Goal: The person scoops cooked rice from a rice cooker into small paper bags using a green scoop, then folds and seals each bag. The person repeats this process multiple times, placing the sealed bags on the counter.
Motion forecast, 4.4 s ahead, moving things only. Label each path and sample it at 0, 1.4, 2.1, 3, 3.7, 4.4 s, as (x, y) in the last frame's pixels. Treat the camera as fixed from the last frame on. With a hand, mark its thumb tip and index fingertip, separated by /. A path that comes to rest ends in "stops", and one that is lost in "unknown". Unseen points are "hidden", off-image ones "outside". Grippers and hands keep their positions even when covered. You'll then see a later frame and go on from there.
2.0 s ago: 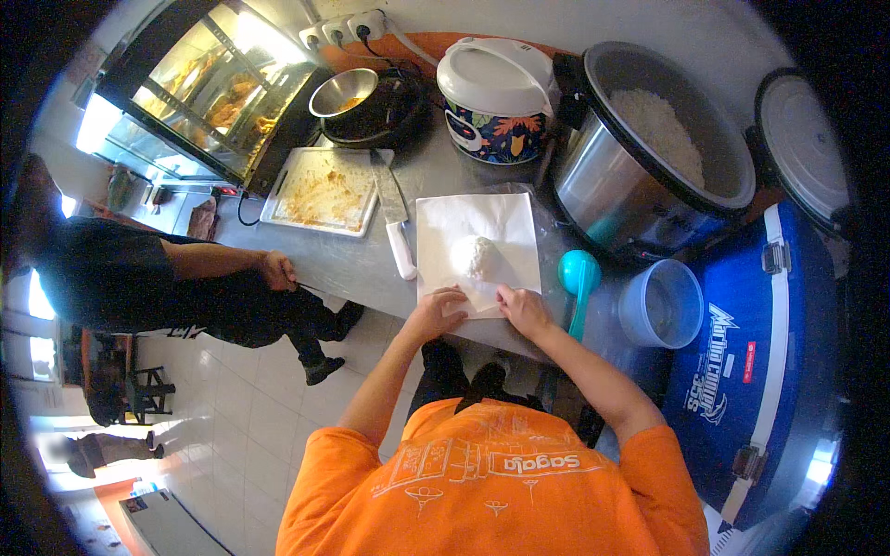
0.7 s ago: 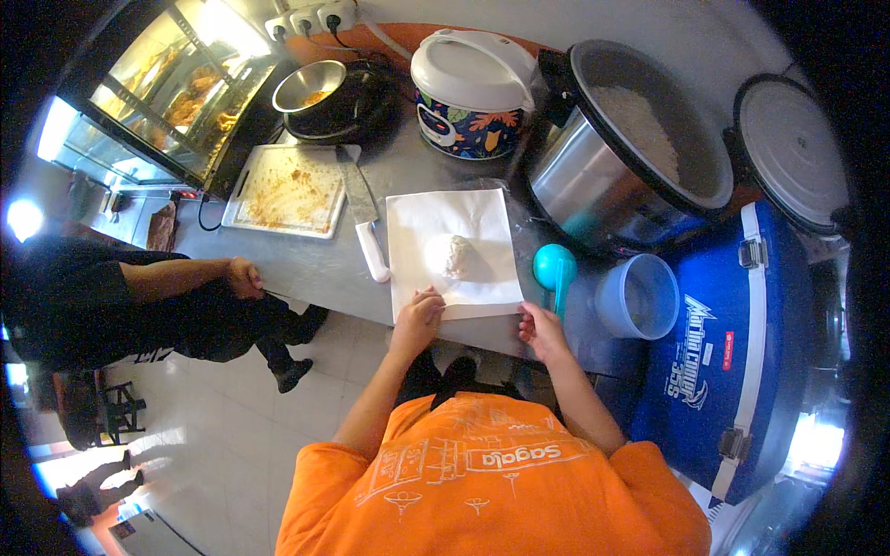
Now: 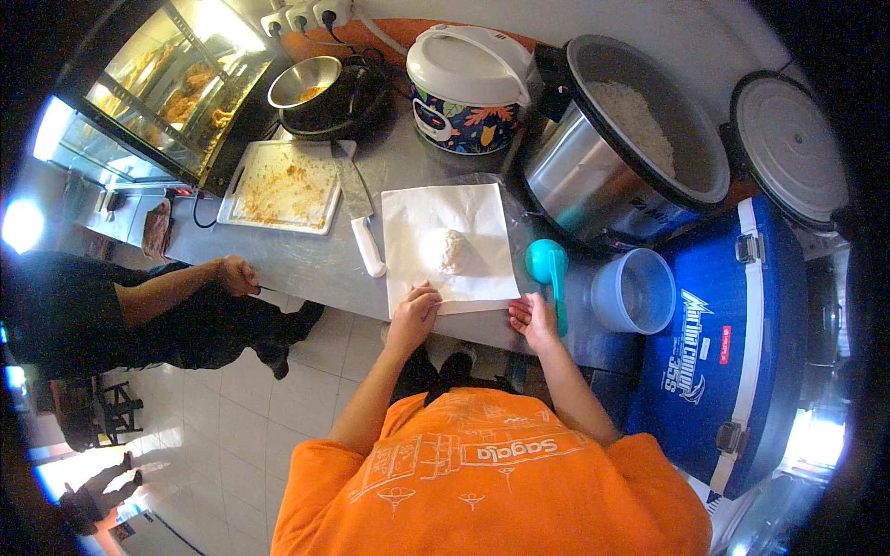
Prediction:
white paper rice wrapper: (449, 249) (446, 249) (450, 252) (454, 259) (456, 264) (465, 260)
left hand: (435, 304)/(438, 299) (447, 299)/(447, 281) (405, 267)/(407, 272) (488, 322)/(478, 284) (493, 325)/(483, 286) (497, 315)/(480, 273)
right hand: (523, 289)/(517, 295) (493, 290)/(486, 274) (505, 260)/(511, 275) (462, 232)/(465, 212) (491, 278)/(490, 273) (465, 239)/(458, 212)

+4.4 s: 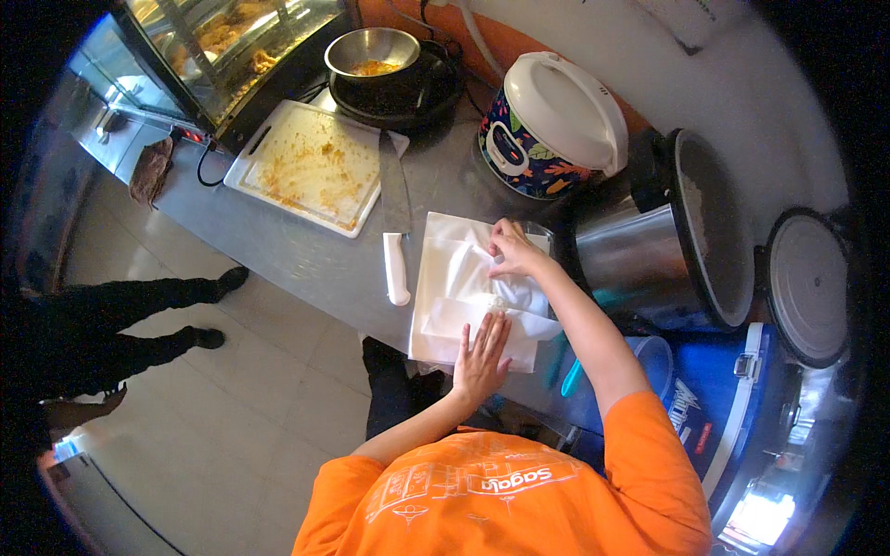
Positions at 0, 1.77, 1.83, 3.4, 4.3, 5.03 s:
teal plastic rice scoop: (573, 375) (573, 375) (573, 375) (573, 375) (573, 375) (619, 342)
white paper rice wrapper: (489, 299) (482, 302) (482, 303) (553, 375) (604, 505) hidden
left hand: (508, 362)/(506, 320) (454, 333)/(458, 318) (451, 332)/(460, 317) (544, 378)/(544, 369) (530, 411)/(538, 389) (568, 291)/(577, 262)
right hand: (493, 275)/(493, 246) (508, 330)/(509, 323) (509, 327)/(509, 319) (564, 390)/(561, 383) (610, 491)/(607, 500) (579, 342)/(610, 319)

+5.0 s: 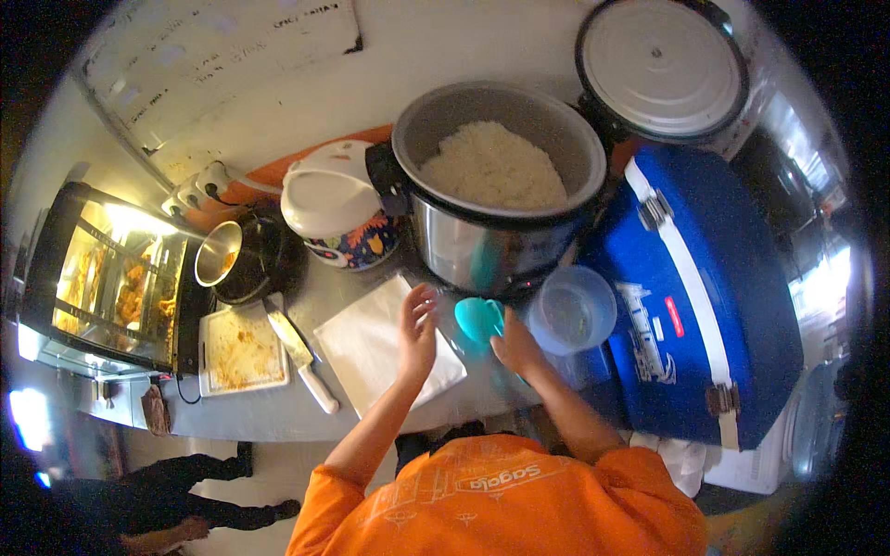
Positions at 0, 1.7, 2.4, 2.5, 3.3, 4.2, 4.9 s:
teal plastic rice scoop: (483, 322) (499, 194) (450, 160) (449, 154) (390, 352) (489, 324) (489, 324)
white paper rice wrapper: (382, 347) (382, 347) (382, 347) (382, 347) (382, 347) (385, 356) (390, 376)
left hand: (433, 313)/(422, 287) (446, 287)/(416, 246) (453, 286)/(413, 236) (450, 282)/(414, 233) (466, 414)/(445, 392) (425, 403)/(418, 390) (373, 417)/(374, 408)
right hand: (493, 335)/(506, 296) (501, 199)/(508, 205) (451, 171)/(461, 171) (453, 163)/(466, 164) (387, 373)/(402, 335) (460, 380)/(451, 370) (454, 365)/(448, 361)

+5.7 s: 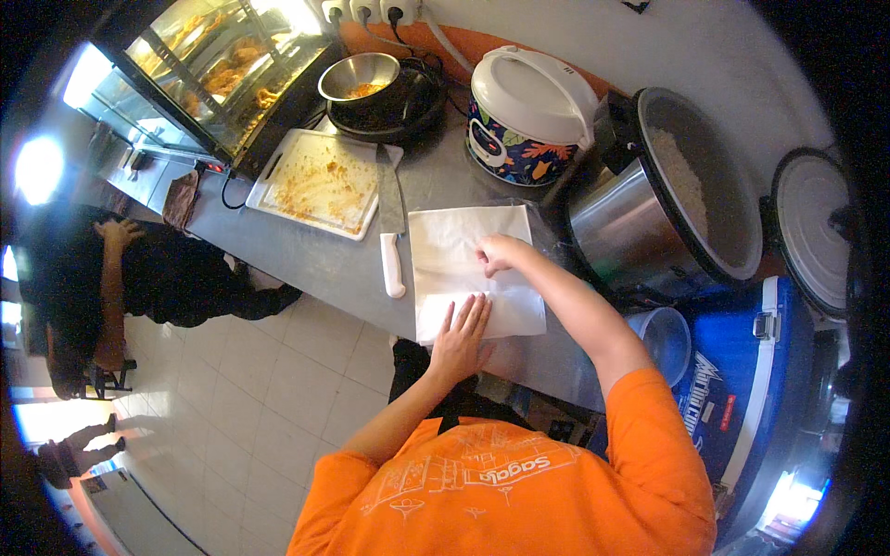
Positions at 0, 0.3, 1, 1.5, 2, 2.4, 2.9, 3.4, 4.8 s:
teal plastic rice scoop: (584, 308) (584, 308) (584, 308) (584, 308) (584, 308) (584, 308) (584, 308) (584, 308) (653, 164)
white paper rice wrapper: (478, 289) (480, 312) (475, 314) (475, 299) (474, 307) (516, 300) (619, 532) (656, 533) hidden
left hand: (491, 345)/(487, 303) (479, 322)/(475, 292) (451, 340)/(452, 332) (453, 299)/(453, 289) (473, 341)/(453, 299) (530, 326)/(520, 284) (530, 449)/(566, 430) (537, 396)/(550, 372) (591, 261)/(581, 194)
right hand: (489, 276)/(491, 266) (491, 311)/(484, 299) (509, 331)/(504, 320) (495, 291)/(495, 288) (492, 324)/(500, 293) (520, 315)/(530, 297) (625, 530)/(615, 534) (652, 525)/(642, 534) (640, 181)/(641, 185)

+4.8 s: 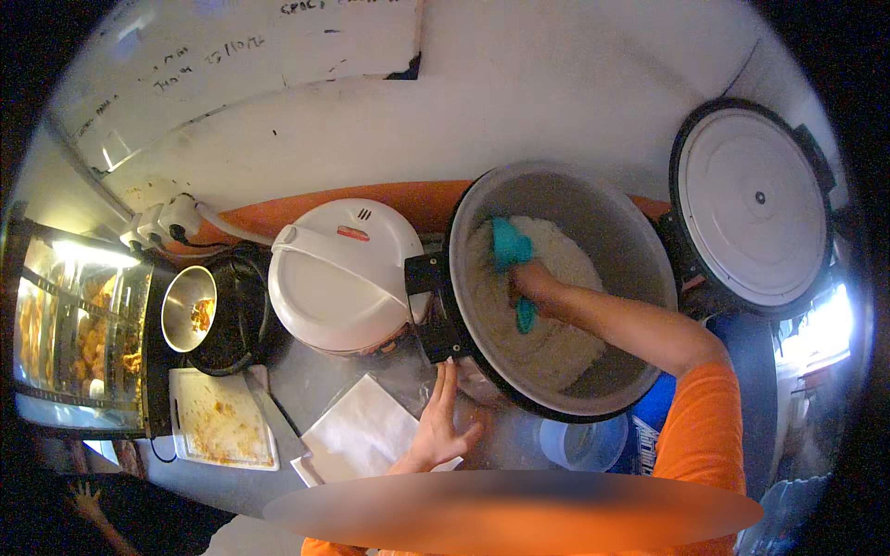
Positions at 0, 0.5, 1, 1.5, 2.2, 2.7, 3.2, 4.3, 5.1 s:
teal plastic rice scoop: (516, 260) (537, 314) (541, 291) (544, 267) (520, 351) (535, 289) (512, 338) (414, 466) (507, 427)
left hand: (480, 424)/(443, 361) (481, 413)/(465, 355) (599, 434)/(612, 383) (427, 413)/(395, 379) (497, 428)/(451, 381) (499, 423)/(447, 371) (493, 425)/(446, 376) (456, 512)/(431, 491) (418, 488)/(404, 474)
right hand: (509, 280)/(511, 286) (519, 302)/(517, 316) (527, 284)/(519, 285) (557, 278)/(559, 278) (513, 365)/(523, 378) (540, 287)/(548, 294) (510, 350)/(527, 357) (405, 462)/(420, 453) (514, 438)/(526, 418)

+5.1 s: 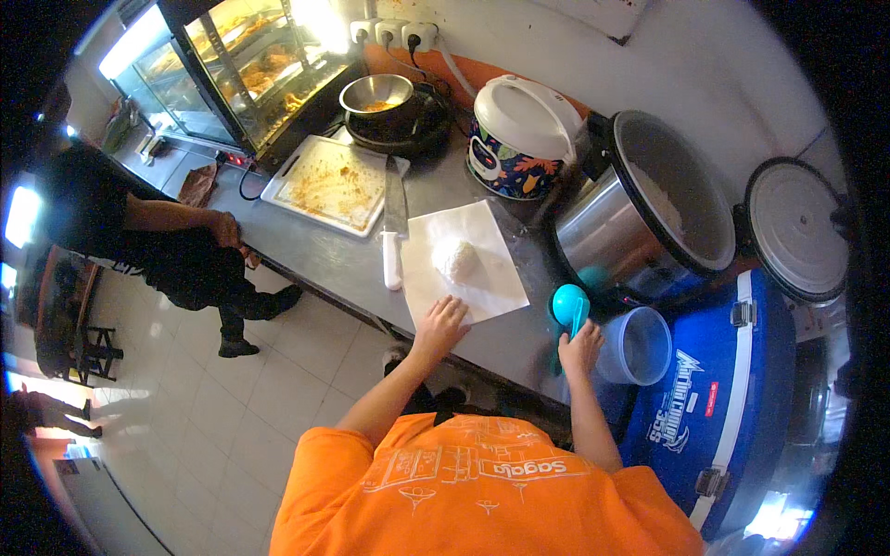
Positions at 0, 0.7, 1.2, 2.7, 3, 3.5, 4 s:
teal plastic rice scoop: (572, 313) (569, 309) (571, 311) (574, 312) (531, 300) (504, 300) (569, 261)
white paper rice wrapper: (462, 267) (462, 285) stops
left hand: (467, 329)/(465, 306) (454, 350)/(457, 342) (464, 346)/(460, 339) (469, 347)/(475, 330) (483, 346)/(486, 342) (481, 349)/(487, 340) (464, 352)/(466, 343)
right hand: (568, 336)/(586, 321) (553, 319)/(567, 304) (567, 320)/(586, 307) (578, 328)/(593, 320) (530, 317)/(530, 326) (510, 315)/(500, 317) (580, 285)/(563, 283)

